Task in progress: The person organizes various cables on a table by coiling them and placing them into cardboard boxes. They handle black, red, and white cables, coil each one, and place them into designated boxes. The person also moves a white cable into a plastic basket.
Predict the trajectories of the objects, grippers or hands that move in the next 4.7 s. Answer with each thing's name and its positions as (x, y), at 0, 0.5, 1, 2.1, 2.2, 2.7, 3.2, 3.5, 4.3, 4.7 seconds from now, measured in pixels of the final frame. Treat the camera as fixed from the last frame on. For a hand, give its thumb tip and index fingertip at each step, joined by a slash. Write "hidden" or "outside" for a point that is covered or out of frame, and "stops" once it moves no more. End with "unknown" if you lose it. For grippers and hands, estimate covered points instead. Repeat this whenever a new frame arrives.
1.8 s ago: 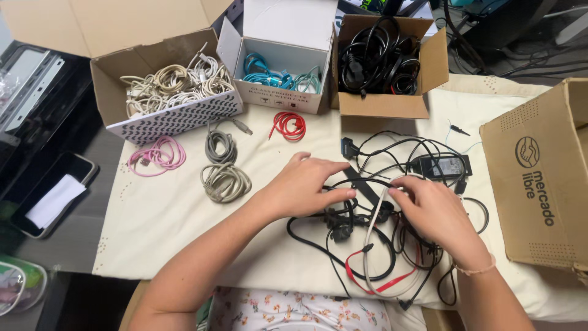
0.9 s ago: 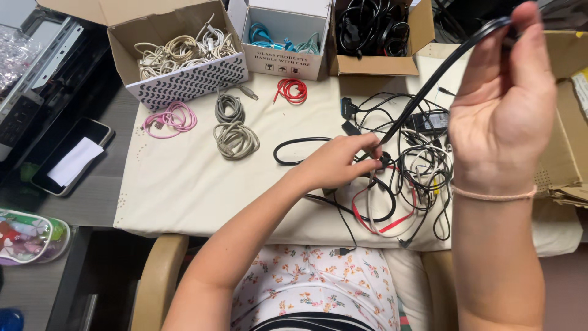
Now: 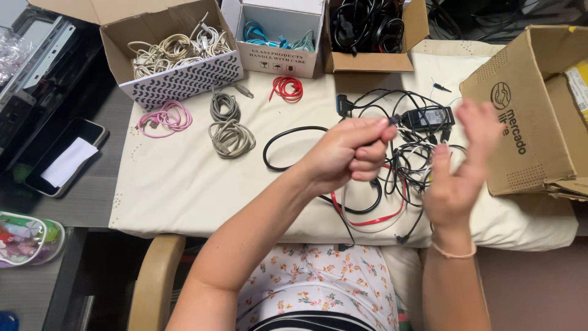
flat black cable with yellow and white plugs: (393, 129) (353, 142) (387, 178) (372, 187) (373, 189) (369, 192) (381, 191) (376, 192) (369, 196) (376, 193)
left hand: (388, 121)/(384, 140) (354, 103)/(358, 85) (387, 179)/(386, 203) (371, 191)/(372, 198) (371, 196)/(372, 206) (377, 206)/(370, 210) (379, 189)/(389, 175) (373, 178)/(376, 162) (372, 177)/(387, 184) (383, 179)/(387, 165)
right hand: (445, 143)/(460, 110) (383, 185)/(384, 181) (410, 161)/(401, 149) (380, 205)/(381, 196) (383, 199)/(383, 191) (388, 212)/(378, 185) (388, 181)/(394, 181) (420, 171)/(396, 160) (380, 188)/(386, 171) (397, 177)/(403, 163)

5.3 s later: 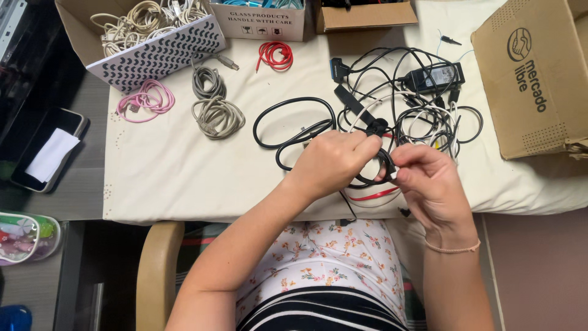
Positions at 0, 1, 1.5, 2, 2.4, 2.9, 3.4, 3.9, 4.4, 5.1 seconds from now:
flat black cable with yellow and white plugs: (377, 167) (378, 154) (371, 169) (381, 126) (401, 17) outside outside hidden hidden hidden
left hand: (367, 143)/(373, 143) (376, 147)/(373, 150) (375, 179)/(368, 170) (375, 131)/(378, 125) (398, 21)/(397, 4) outside outside (400, 11)/outside (393, 2)/outside (388, 14)/outside
right hand: (396, 171)/(396, 161) (388, 158)/(393, 143) (393, 170)/(383, 163) (390, 137)/(399, 110) (410, 19)/outside outside outside (402, 2)/outside (395, 5)/outside (408, 54)/(420, 24)

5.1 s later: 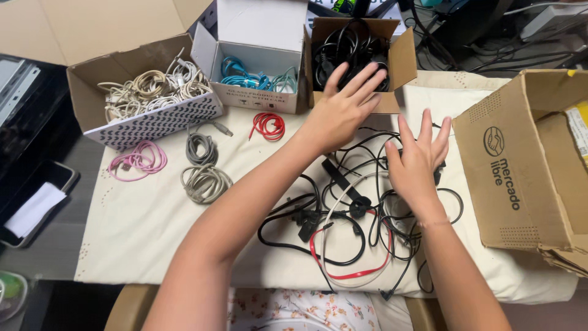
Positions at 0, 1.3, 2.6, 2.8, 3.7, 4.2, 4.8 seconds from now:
thick black power cord: (311, 225) (312, 215) (149, 267) (262, 252) (297, 215) (283, 221) (335, 298)
left hand: (369, 108)/(377, 97) (263, 227)/(282, 252) (158, 244)/(180, 240) (270, 237)/(259, 193) (281, 199)/(320, 160) (284, 172)/(257, 131) (324, 320)/(299, 307)
right hand: (388, 143)/(399, 117) (294, 193)/(323, 146) outside outside (322, 181)/(311, 184) (321, 253)/(327, 258) (365, 231)/(367, 237)

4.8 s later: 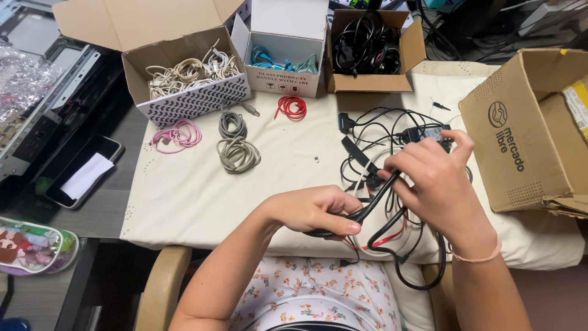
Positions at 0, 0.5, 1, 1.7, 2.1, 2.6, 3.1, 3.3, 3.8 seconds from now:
thick black power cord: (367, 211) (340, 174) (318, 133) (349, 164) (309, 110) (294, 97) (354, 180) (359, 175) (351, 166)
left hand: (358, 230)/(334, 228) (331, 153)/(331, 166) (333, 120)/(331, 118) (332, 158)/(324, 185) (261, 87)/(276, 113) (310, 72)/(314, 87) (341, 167)/(349, 198) (361, 192)/(339, 207) (337, 170)/(326, 185)
right hand: (388, 170)/(390, 173) (377, 172)/(370, 167) (344, 217)/(362, 227) (391, 163)/(395, 160) (380, 165)/(381, 168) (360, 187)/(352, 177) (377, 176)/(409, 164) (381, 142)/(398, 137) (363, 179)/(353, 161)

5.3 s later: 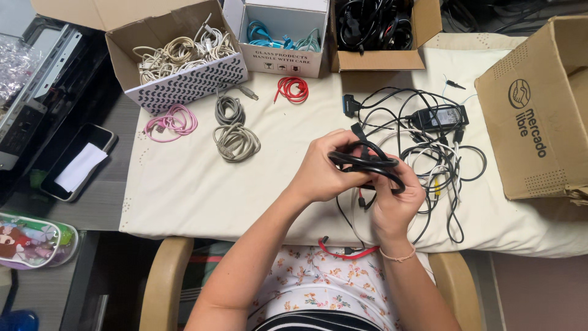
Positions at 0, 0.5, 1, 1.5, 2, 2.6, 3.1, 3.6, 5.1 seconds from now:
thick black power cord: (366, 164) (355, 161) (348, 160) (344, 148) (349, 148) (357, 156) (356, 157) (349, 153) (386, 76)
left hand: (377, 173)/(361, 158) (360, 170)/(353, 166) (346, 171)/(339, 167) (349, 156)/(340, 149) (347, 158)/(340, 156) (349, 175)/(349, 159) (346, 180)/(354, 157) (339, 168)/(346, 147) (371, 70)/(372, 36)
right hand: (377, 171)/(386, 158) (372, 165)/(435, 139) (371, 169)/(385, 156) (341, 173)/(366, 153) (348, 165)/(360, 150) (352, 173)/(369, 160) (353, 177)/(363, 173) (377, 182)/(367, 180) (398, 98)/(388, 92)

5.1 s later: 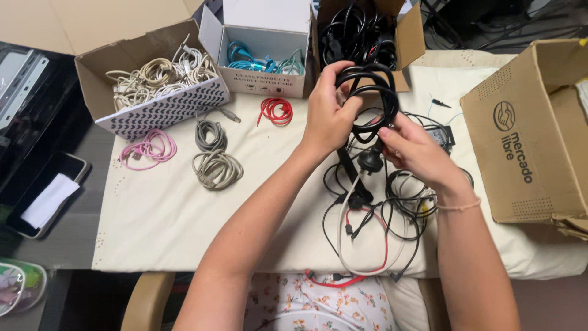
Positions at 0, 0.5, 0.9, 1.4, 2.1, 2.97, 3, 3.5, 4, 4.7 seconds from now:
thick black power cord: (367, 106) (395, 34) (392, 33) (390, 35) (386, 35) (397, 25) (398, 24) (384, 34) stops
flat white cable: (341, 230) (341, 230) (341, 230) (341, 230) (341, 230) (341, 230) (341, 230) (341, 230) (341, 230) (355, 196)
left hand: (352, 99)/(352, 64) (393, 16)/(373, 19) (387, 20)/(364, 11) (384, 24)/outside (378, 31)/(369, 7) (391, 40)/outside (393, 38)/outside (369, 74)/(373, 51) (338, 170)/(321, 173) (347, 199)/(348, 198)
right hand: (381, 128)/(371, 121) (409, 38)/(406, 39) (397, 36)/(414, 42) (397, 68)/(398, 52) (385, 65)/(399, 64) (402, 72)/(402, 58) (403, 71)/(403, 56) (428, 84)/(421, 71) (379, 204)/(380, 185) (417, 176)/(411, 175)

